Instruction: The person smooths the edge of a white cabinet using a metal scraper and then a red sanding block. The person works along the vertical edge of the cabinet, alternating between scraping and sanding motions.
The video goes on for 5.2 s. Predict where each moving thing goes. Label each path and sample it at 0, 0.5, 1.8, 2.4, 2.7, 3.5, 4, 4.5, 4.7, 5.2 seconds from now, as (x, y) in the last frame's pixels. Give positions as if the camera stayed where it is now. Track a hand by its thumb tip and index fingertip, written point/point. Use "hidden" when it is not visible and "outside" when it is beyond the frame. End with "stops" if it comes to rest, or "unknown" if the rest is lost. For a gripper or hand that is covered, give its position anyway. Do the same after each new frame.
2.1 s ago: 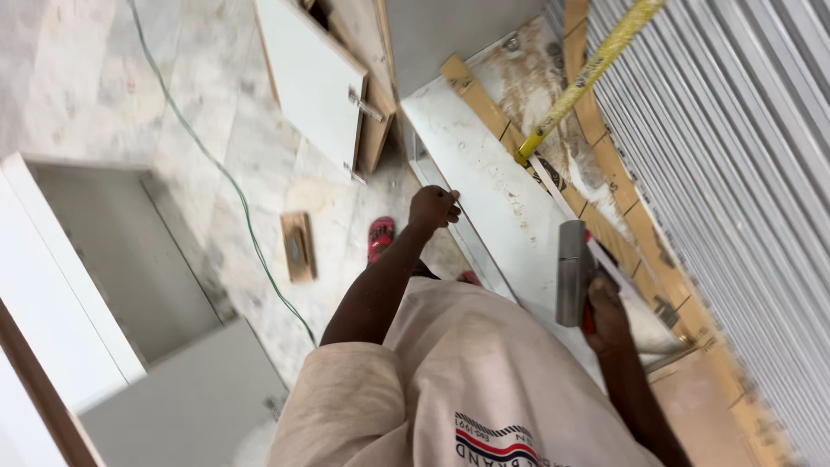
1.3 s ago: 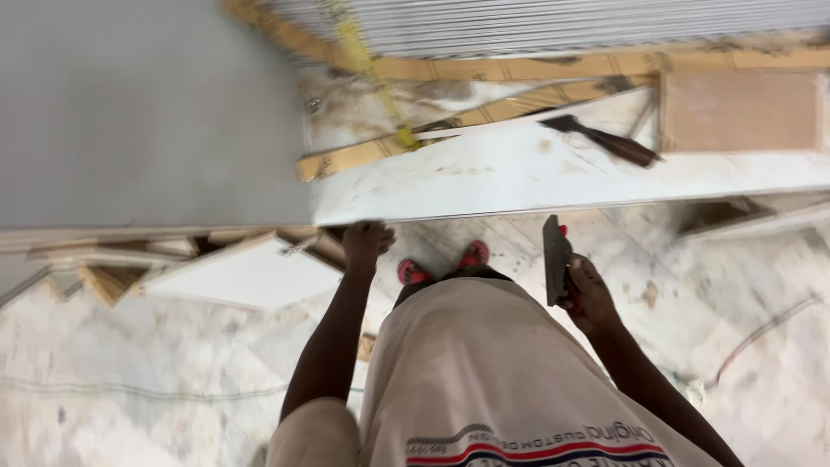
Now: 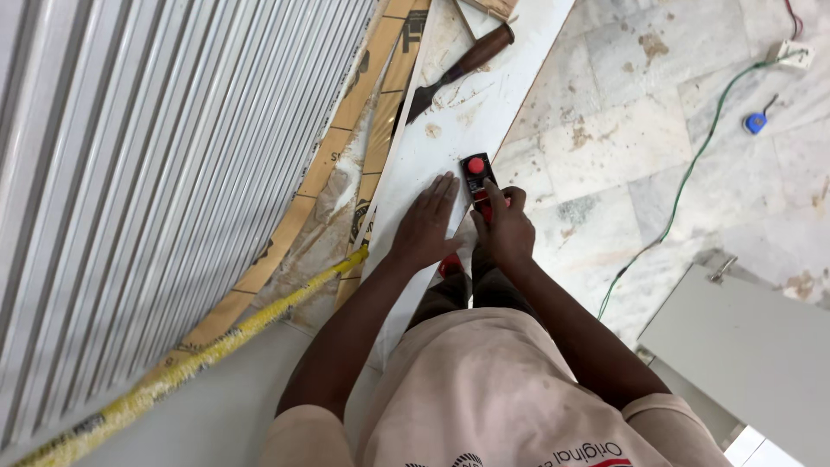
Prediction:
red and black hand plane: (482, 195) (465, 212) (506, 137) (471, 194) (510, 112) (500, 147) outside (497, 155) (532, 84) outside
left hand: (462, 241)/(454, 179) (461, 237)/(460, 194) (496, 155)/(503, 106) (466, 209)/(474, 166) (501, 133)/(510, 85) (495, 167)/(502, 123) outside (488, 168)/(500, 134) (516, 103)/(530, 62) (555, 22)/outside
right hand: (473, 215)/(490, 182) (454, 234)/(486, 195) (498, 166)/(529, 123) (464, 217)/(492, 178) (501, 141)/(533, 99) (491, 173)/(524, 123) outside (490, 175)/(520, 126) (519, 117)/(553, 74) (561, 23)/outside

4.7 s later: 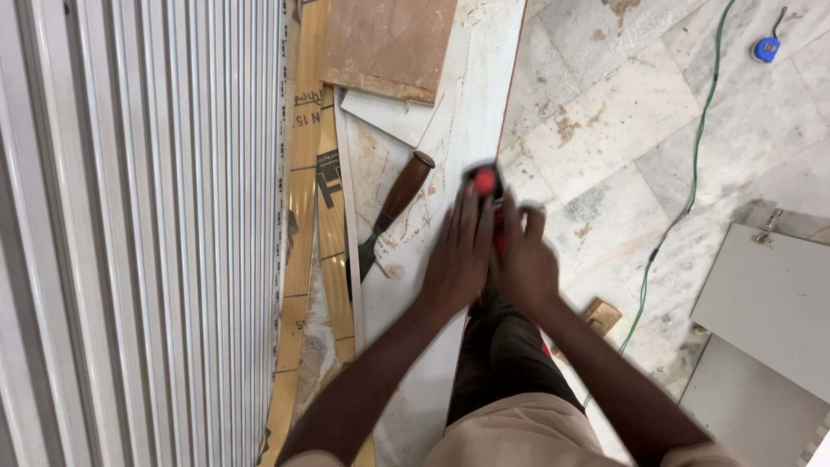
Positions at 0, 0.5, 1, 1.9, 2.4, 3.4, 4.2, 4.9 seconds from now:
red and black hand plane: (493, 217) (508, 98) (478, 262) (464, 354) (500, 167) (491, 186) (491, 188) (481, 219)
left hand: (481, 246)/(483, 203) (499, 132)/(498, 84) (468, 289)/(468, 250) (462, 370)/(456, 337) (489, 193)/(492, 161) (478, 217)/(481, 179) (482, 220)/(484, 179) (461, 245)/(469, 203)
right hand: (490, 250)/(515, 196) (506, 129)/(528, 73) (478, 291)/(499, 242) (473, 367)/(481, 321) (496, 194)/(518, 142) (485, 214)/(511, 163) (476, 207)/(514, 164) (460, 243)/(494, 191)

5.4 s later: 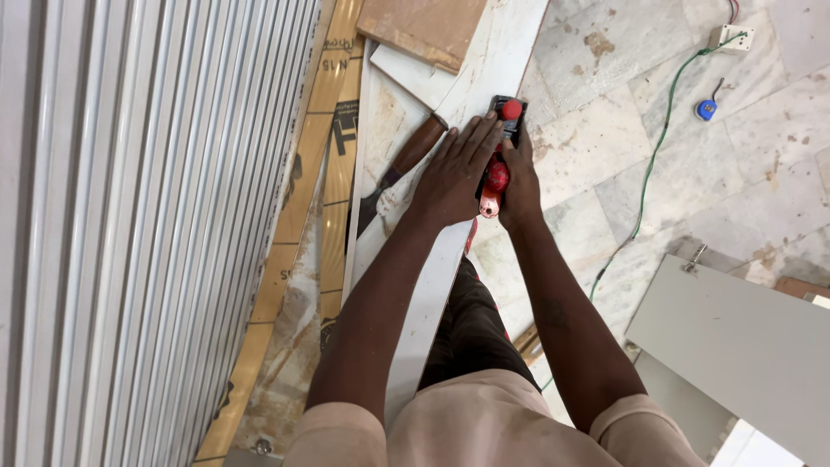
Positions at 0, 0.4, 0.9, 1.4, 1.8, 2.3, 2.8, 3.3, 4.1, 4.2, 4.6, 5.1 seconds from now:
red and black hand plane: (499, 154) (491, 194) (510, 133) (501, 147) (500, 139) (494, 187) (510, 128) (461, 292) (470, 244) (451, 303) (477, 263) (536, 58)
left hand: (481, 187)/(497, 123) (480, 233)/(491, 162) (505, 165)/(508, 90) (495, 191)/(495, 113) (498, 178)/(494, 104) (492, 218)/(485, 157) (505, 172)/(501, 96) (459, 314)/(452, 265) (467, 274)/(462, 219) (445, 319)/(446, 276) (476, 290)/(471, 237) (544, 103)/(534, 13)
right hand: (507, 145)/(514, 115) (493, 185)/(517, 142) (515, 117)/(535, 78) (508, 133)/(529, 100) (509, 127)/(530, 88) (505, 172)/(521, 134) (523, 115)/(537, 77) (470, 280)/(485, 235) (481, 232)/(498, 199) (461, 290)/(477, 253) (488, 255)/(502, 210) (545, 49)/outside

